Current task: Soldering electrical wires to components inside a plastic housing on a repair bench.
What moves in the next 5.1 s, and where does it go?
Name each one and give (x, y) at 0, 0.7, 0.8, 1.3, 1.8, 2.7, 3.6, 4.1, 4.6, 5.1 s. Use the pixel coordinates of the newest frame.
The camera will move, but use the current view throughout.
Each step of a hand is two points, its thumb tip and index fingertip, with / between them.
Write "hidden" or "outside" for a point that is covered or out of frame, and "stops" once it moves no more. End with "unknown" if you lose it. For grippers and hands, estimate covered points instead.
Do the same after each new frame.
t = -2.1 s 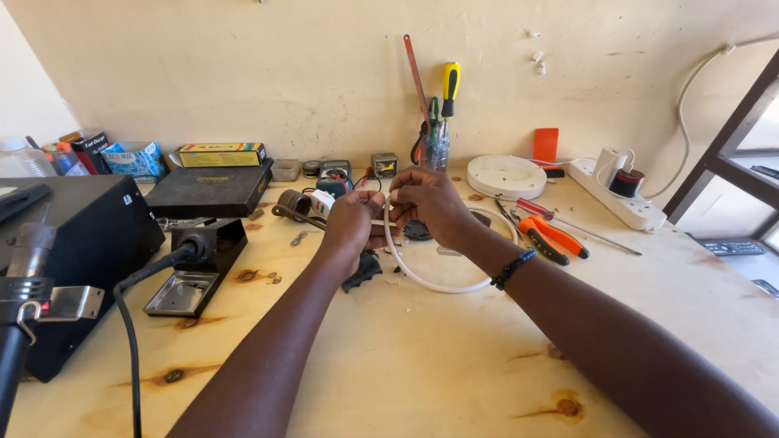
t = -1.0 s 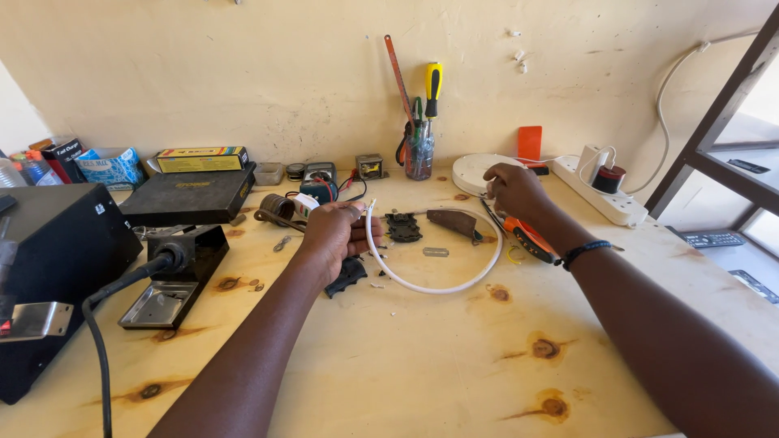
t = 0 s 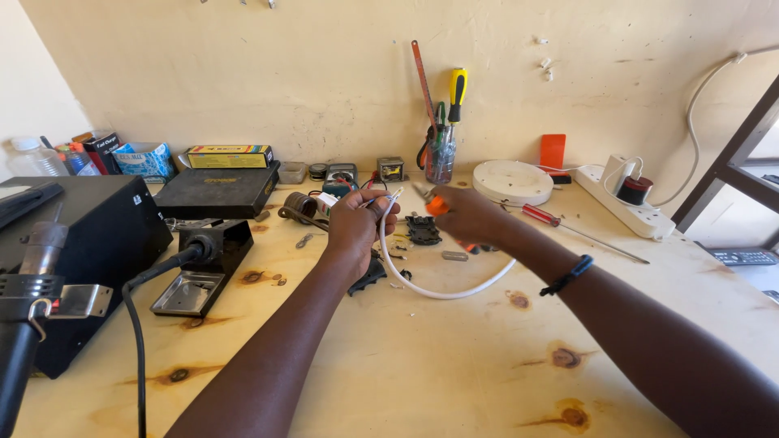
white electrical cable: (453, 296) (451, 299) (452, 300) (461, 306) (460, 307) (456, 308) (457, 304) (457, 303) (462, 309) (464, 311)
orange-handled pliers: (441, 208) (414, 210) (415, 211) (425, 211) (426, 215) (422, 222) (441, 221) (460, 212) (447, 209) (427, 216)
left hand: (382, 197)/(385, 193) (385, 197)/(388, 191) (385, 197)/(389, 192) (401, 201)/(405, 196) (402, 203)/(407, 200) (406, 205)/(408, 201) (391, 206)/(395, 199) (387, 204)/(391, 200) (386, 194)/(390, 200) (391, 201)/(391, 199)
right hand: (443, 224)/(431, 207) (425, 229)/(410, 199) (423, 227)/(409, 199) (427, 215)/(425, 199) (427, 216)/(431, 204) (419, 225)/(434, 220) (444, 224)/(443, 214) (454, 221)/(459, 201) (448, 208)/(442, 199) (412, 216)/(411, 193)

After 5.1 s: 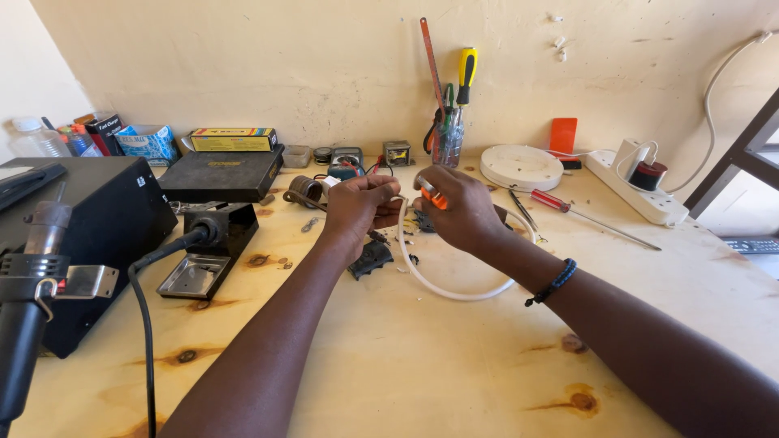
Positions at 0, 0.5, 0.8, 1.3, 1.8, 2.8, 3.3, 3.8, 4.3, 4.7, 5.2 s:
orange-handled pliers: (436, 198) (431, 205) (433, 205) (432, 203) (440, 198) (442, 213) (547, 193) (560, 215) (562, 232) stops
left hand: (397, 186)/(396, 183) (393, 178)/(403, 184) (388, 171)/(397, 175) (382, 166)/(391, 171) (395, 181)/(400, 185) (393, 192)/(397, 194) (392, 189)/(391, 194) (399, 200)/(388, 190) (398, 207)/(382, 185) (396, 200)/(394, 181) (395, 197)/(396, 180)
right hand: (418, 201)/(418, 178) (412, 209)/(407, 193) (406, 214)/(401, 204) (415, 217)/(415, 205) (423, 195)/(425, 187) (429, 209)/(431, 207) (540, 203)/(539, 177) (559, 224)/(553, 202) (394, 202)/(394, 192) (416, 180)/(413, 186) (432, 162)/(423, 173)

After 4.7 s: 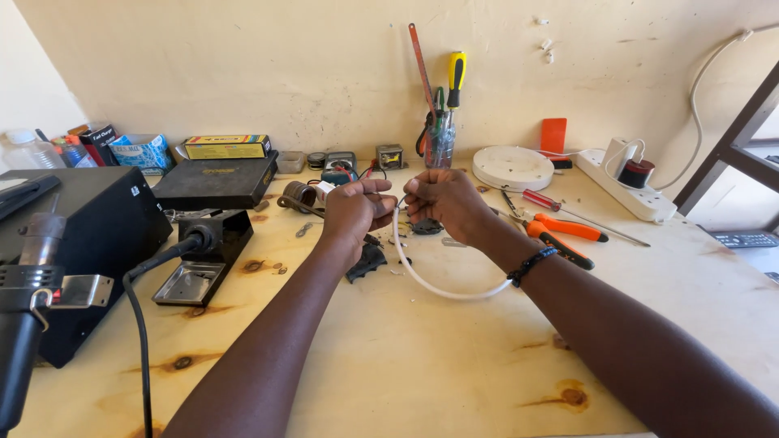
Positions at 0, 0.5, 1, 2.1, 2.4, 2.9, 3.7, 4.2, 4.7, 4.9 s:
left hand: (389, 203)/(387, 184) (388, 200)/(390, 184) (391, 202)/(392, 189) (398, 199)/(399, 197) (393, 196)/(395, 195) (388, 198)/(392, 201) (389, 199)/(392, 202) (383, 191)/(390, 193) stops
right hand: (409, 183)/(406, 189) (425, 164)/(416, 176) (411, 188)/(409, 185) (401, 191)/(401, 188) (399, 197)/(397, 196) (396, 195)/(395, 196) (396, 200)/(392, 200) (398, 193)/(393, 191) stops

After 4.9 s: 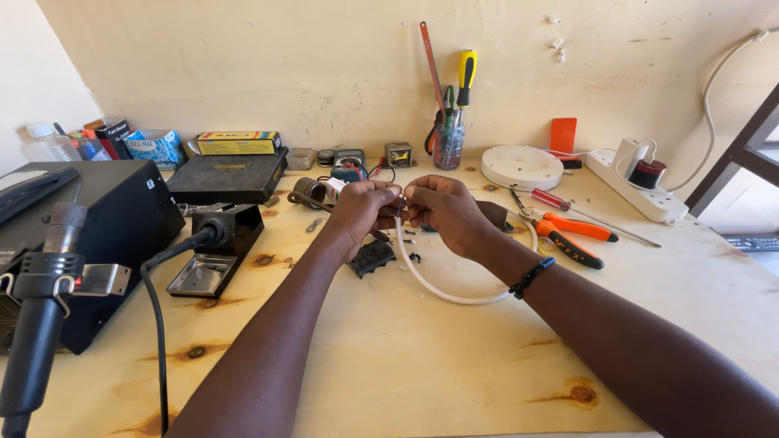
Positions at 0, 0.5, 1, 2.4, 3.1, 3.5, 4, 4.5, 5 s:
white electrical cable: (472, 301) (468, 300) (467, 297) (463, 296) (456, 294) (456, 294) (463, 284) stops
small metal switch component: hidden hidden hidden hidden hidden (391, 197) (389, 161) (393, 154) (393, 150)
left hand: (396, 189)/(401, 190) (394, 188)/(398, 189) (393, 189)/(396, 190) (394, 189)/(394, 185) (384, 199)/(383, 196) (387, 187)/(385, 184) (381, 162)/(381, 159) (393, 160)/(394, 152) (390, 156)/(389, 149)
right hand: (405, 191)/(402, 191) (406, 196)/(401, 196) (402, 198)/(397, 182) (407, 200)/(400, 201) (382, 239)/(380, 229) (396, 200)/(396, 183) (396, 168)/(391, 151) (400, 159)/(385, 140) (404, 157)/(386, 138)

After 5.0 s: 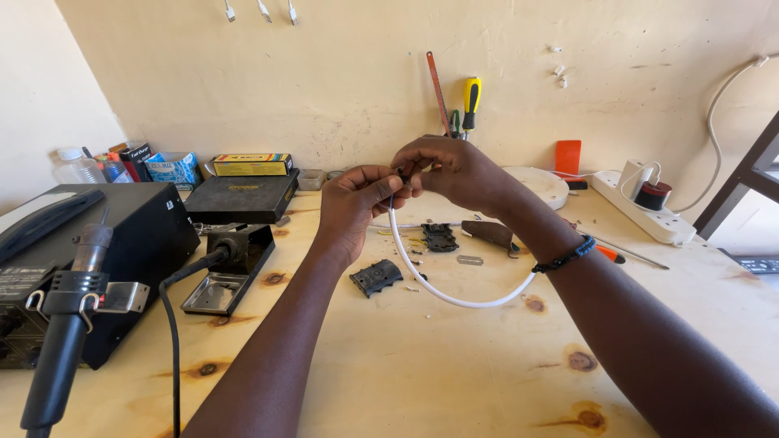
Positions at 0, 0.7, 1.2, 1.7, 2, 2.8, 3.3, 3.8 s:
left hand: (400, 180)/(399, 173) (388, 164)/(392, 162) (409, 184)/(398, 160) (405, 179)/(399, 164) (404, 180)/(401, 166) (412, 189)/(408, 174) stops
right hand: (414, 180)/(396, 163) (405, 169)/(395, 158) (409, 163)/(398, 159) (407, 169)/(399, 164) (413, 171)/(401, 166) (413, 170)/(410, 178) (423, 177)/(394, 160) (414, 183)/(403, 176)

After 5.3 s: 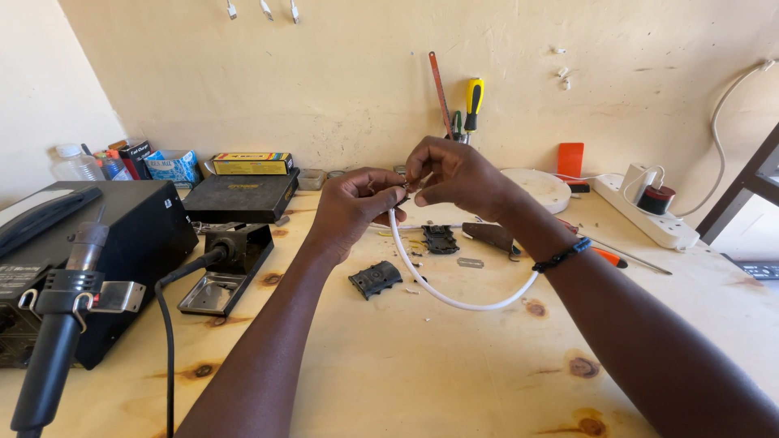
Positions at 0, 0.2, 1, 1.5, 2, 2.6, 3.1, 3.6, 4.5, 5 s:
white electrical cable: (477, 307) (474, 305) (473, 303) (469, 306) (470, 305) (471, 310) (465, 302) (466, 306) (462, 300) (460, 300)
small metal switch component: (407, 184) (402, 179) (399, 177) (395, 178) (397, 178) (401, 180) (395, 178) (392, 177) stops
left hand: (402, 193)/(402, 177) (400, 192)/(398, 178) (393, 191)/(393, 180) (391, 191)/(391, 179) (392, 190)/(391, 177) (396, 195)/(396, 182) (383, 187)/(382, 173) (387, 191)/(386, 177) (384, 186)/(383, 172) (381, 185)/(381, 172)
right hand: (410, 205)/(408, 178) (404, 205)/(406, 182) (414, 174)/(401, 169) (403, 188)/(400, 184) (408, 197)/(401, 170) (407, 187)/(409, 188) (409, 185)/(405, 163) (402, 178)/(399, 181) (399, 177)/(396, 171) (396, 182)/(391, 176)

